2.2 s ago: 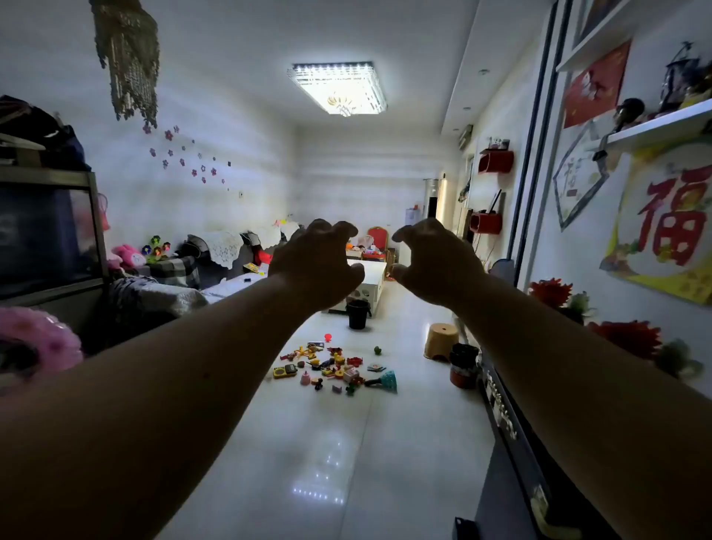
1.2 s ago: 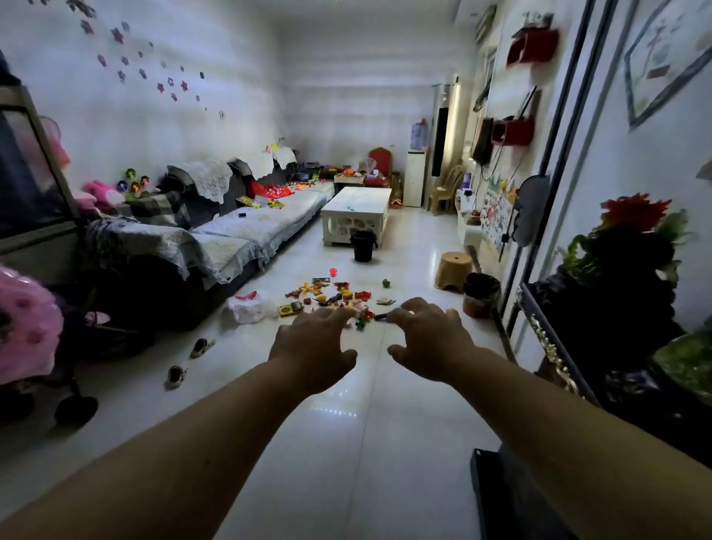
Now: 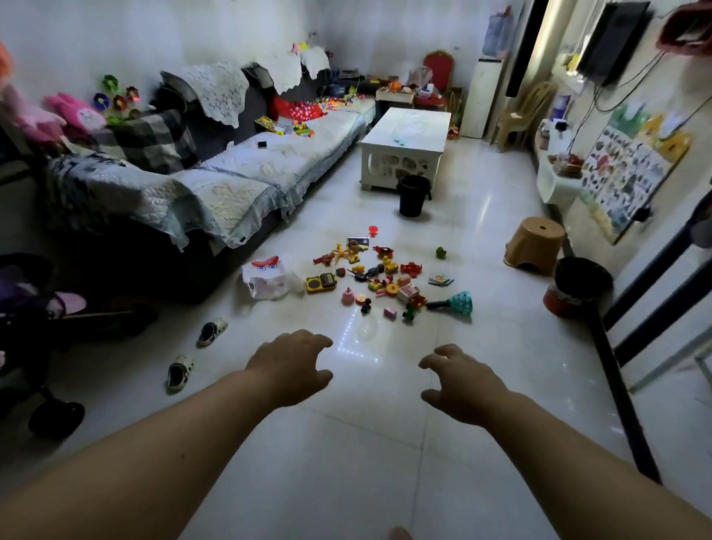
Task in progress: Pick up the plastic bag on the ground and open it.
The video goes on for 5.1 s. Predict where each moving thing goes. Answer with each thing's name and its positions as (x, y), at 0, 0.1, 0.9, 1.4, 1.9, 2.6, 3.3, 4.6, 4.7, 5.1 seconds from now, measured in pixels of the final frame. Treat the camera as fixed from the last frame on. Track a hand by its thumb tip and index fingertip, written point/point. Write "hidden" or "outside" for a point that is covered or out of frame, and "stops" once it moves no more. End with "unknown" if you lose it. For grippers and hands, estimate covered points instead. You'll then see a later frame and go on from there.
white plastic bag with cartoon face: (271, 278) (271, 278) (271, 278) (271, 278) (271, 278) (271, 278) (271, 278) (309, 202) (310, 203) (311, 215)
left hand: (333, 370)/(331, 334) (333, 338)/(331, 309) (314, 194)/(312, 190) (296, 168)/(294, 166) (283, 158)/(279, 158) (249, 196)/(249, 199) (258, 272)/(256, 276) (297, 176)/(298, 167) (299, 176)/(300, 168) (301, 188)/(299, 189)
right hand: (418, 391)/(416, 359) (407, 357)/(406, 330) (346, 203)/(343, 193) (322, 172)/(320, 167) (306, 162)/(302, 162) (274, 199)/(273, 200) (290, 273)/(293, 274) (333, 179)/(332, 179) (334, 179)/(333, 178) (333, 191)/(332, 189)

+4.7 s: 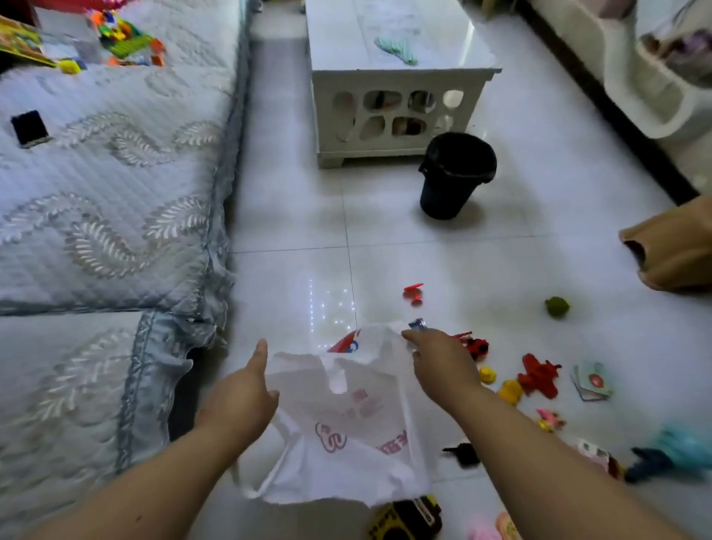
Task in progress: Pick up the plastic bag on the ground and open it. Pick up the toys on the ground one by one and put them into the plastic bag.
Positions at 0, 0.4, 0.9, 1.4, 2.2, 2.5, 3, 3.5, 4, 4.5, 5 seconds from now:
white plastic bag with cartoon face: (339, 421) (319, 391) (335, 374) (323, 382) (325, 371) (329, 364) (323, 375) (327, 381) stops
small brown-headed figurine: (378, 437) (378, 437) (378, 437) (378, 437) (378, 437) (378, 437) (376, 443) (314, 392) stops
red action figure: (364, 426) (364, 426) (364, 426) (364, 426) (364, 426) (364, 426) (364, 426) (364, 426) (356, 435) (359, 463) (322, 375)
left hand: (276, 379)/(256, 328) (269, 353)/(262, 349) (279, 355)/(280, 348) (272, 357)/(271, 370) (282, 352)/(293, 356) (289, 355)/(295, 356) (290, 362)/(291, 361) (294, 369)/(297, 371) (302, 366)/(306, 368) (306, 367)/(308, 369) (311, 372)/(312, 376)
right hand: (426, 352)/(402, 327) (381, 331)/(367, 312) (383, 345)/(369, 334) (363, 336)/(359, 340) (355, 349)/(366, 325) (375, 425)/(381, 409) (374, 448)/(378, 419) (326, 381)/(327, 374) (368, 456)/(363, 437) (362, 480)/(366, 466) (342, 379)/(347, 370)

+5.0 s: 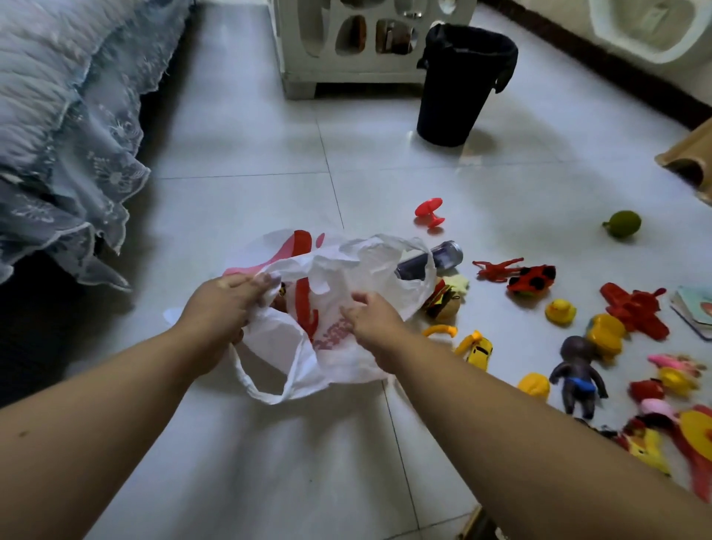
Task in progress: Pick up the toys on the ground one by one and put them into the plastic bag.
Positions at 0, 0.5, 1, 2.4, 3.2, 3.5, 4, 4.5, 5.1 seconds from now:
red toy strawberry: (494, 450) (494, 457) (533, 379) (278, 305) hidden hidden hidden hidden hidden
yellow toy drumstick: (534, 386) (534, 386) (521, 400) (331, 297) (331, 297) (331, 297) (331, 297) (331, 297) hidden
small yellow toy car: (479, 355) (479, 355) (479, 355) (476, 343) (387, 315) (290, 315) hidden hidden hidden
yellow bendy giraffe toy: (451, 338) (451, 338) (451, 338) (451, 338) (451, 338) (451, 338) (423, 367) (461, 341) (299, 304)
left hand: (276, 264)/(280, 280) (270, 280)/(270, 284) (266, 281)/(268, 287) (259, 275)/(276, 289) (259, 261)/(271, 268) (261, 267)/(274, 287) (262, 262)/(272, 275) (257, 254)/(269, 268) (251, 269)/(266, 271)
right hand: (340, 304)/(347, 297) (486, 474)/(490, 436) (520, 391)/(533, 377) (473, 352)/(475, 335) (381, 336)/(387, 305) (350, 319)/(347, 299) (413, 398)/(419, 358) (466, 381)/(441, 315) (333, 342)/(315, 298)

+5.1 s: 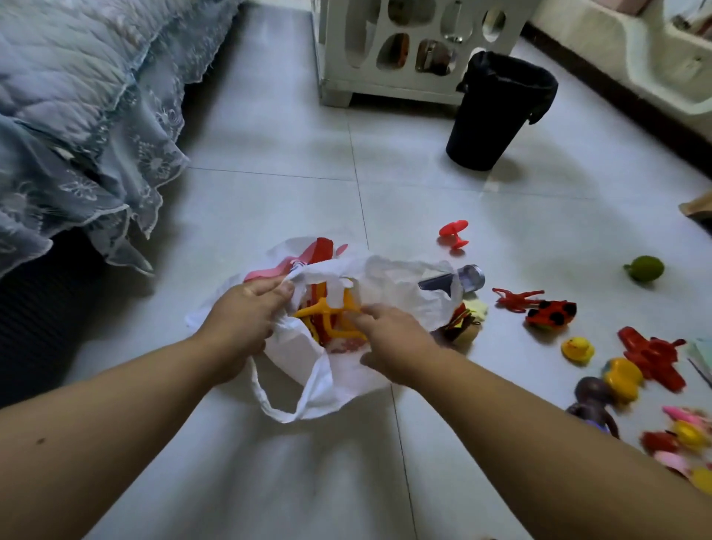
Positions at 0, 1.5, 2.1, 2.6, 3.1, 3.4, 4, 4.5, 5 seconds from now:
white plastic bag with cartoon face: (334, 323) (348, 323) (341, 315) (358, 305) (396, 296) (398, 297) (401, 303) (401, 304) (403, 288)
yellow bendy giraffe toy: (330, 313) (359, 278) stops
yellow and brown toy stove: hidden (398, 338) (340, 308) (356, 325) stops
toy hamburger: (463, 323) (463, 323) (463, 323) (463, 323) (463, 323) (456, 325) (467, 342) (484, 403) (367, 302)
left hand: (289, 272)/(301, 276) (307, 274)/(313, 261) (291, 271)/(300, 271) (299, 271)/(310, 271) (330, 252)/(343, 257) (327, 257)/(341, 263) (324, 272)/(342, 277) (338, 264)/(353, 275) (341, 260)/(356, 266)
right hand: (356, 354)/(342, 308) (419, 327)/(413, 338) (372, 316)/(373, 296) (412, 207)/(409, 207) (484, 362)/(467, 346) (439, 335)/(450, 316) (470, 355)/(455, 323) (466, 417)/(471, 382) (357, 317)/(373, 274)

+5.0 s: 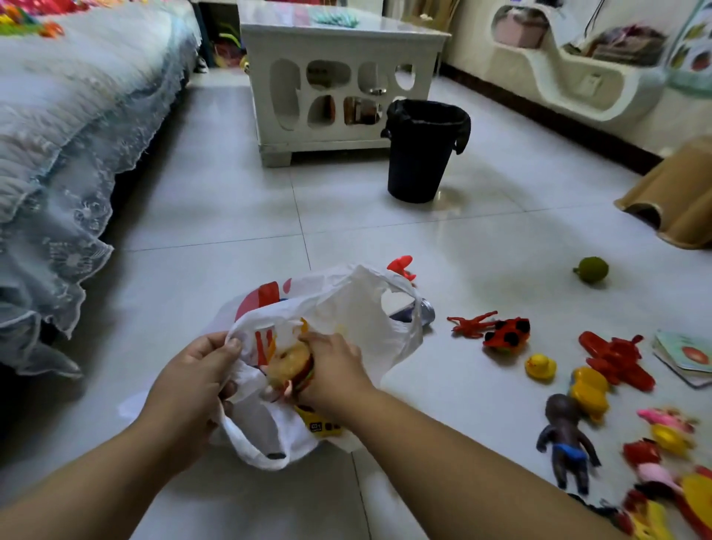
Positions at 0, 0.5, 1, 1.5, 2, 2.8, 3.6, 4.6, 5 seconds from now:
white plastic bag with cartoon face: (311, 351) (310, 377) (329, 359) (377, 299) (486, 339) (552, 419) (542, 389) (562, 416) (554, 418)
toy hamburger: (289, 369) (432, 338) stops
black toy with thin tail: hidden hidden (548, 515) (548, 515) (548, 515) (548, 515) (548, 515) (627, 531) (494, 426)
left hand: (240, 335)/(256, 339) (236, 337)/(254, 338) (277, 321)/(290, 320) (301, 258)/(307, 250) (419, 294)/(436, 278) (493, 349)/(500, 321) (467, 379)/(450, 295) (493, 396)/(473, 317) (483, 394)/(478, 315)
right hand: (282, 386)/(299, 334) (371, 323)/(423, 265) (402, 311)/(404, 319) (457, 174)/(459, 173) (567, 235)/(569, 221) (664, 456)/(650, 435) (627, 310)/(607, 281) outside/(632, 535) (545, 425)/(534, 388)

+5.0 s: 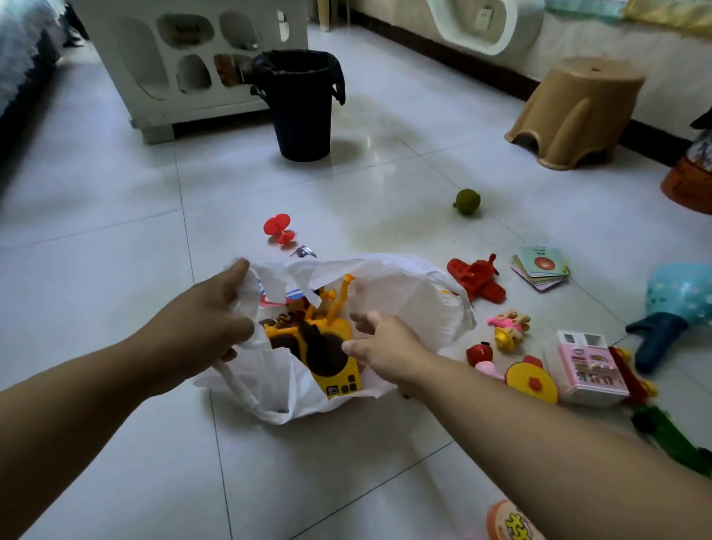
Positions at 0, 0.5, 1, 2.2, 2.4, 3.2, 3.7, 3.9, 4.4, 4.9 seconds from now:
white plastic bag with cartoon face: (328, 334) (328, 333) (327, 336) (327, 332) (320, 339) (330, 342) (336, 346) (328, 346) (333, 358) (343, 359)
dark doll with blue shorts: (417, 368) (417, 368) (416, 380) (308, 326) (300, 319) (308, 315) stops
pink toy cake: hidden outside outside outside outside outside outside (391, 410) (362, 319) (362, 319)
round orange candy tin: (513, 522) (513, 522) (513, 522) (513, 522) (513, 522) (513, 522) (513, 522) (513, 522) (513, 522) (483, 539)
left hand: (245, 324)/(251, 253) (232, 339)/(257, 267) (231, 351)/(237, 277) (219, 360)/(231, 280) (216, 366)/(231, 284) (277, 356)/(289, 284) (277, 357)/(288, 284) (260, 354)/(273, 281) (258, 360)/(272, 285) (280, 363)/(295, 288)
right hand: (340, 343)/(346, 314) (433, 408)/(436, 362) (414, 371)/(417, 361) (311, 340)/(312, 323) (320, 336)/(307, 302) (423, 416)/(413, 383) outside/(430, 518) (382, 440)/(394, 377) (421, 381)/(415, 366) outside/(461, 490)

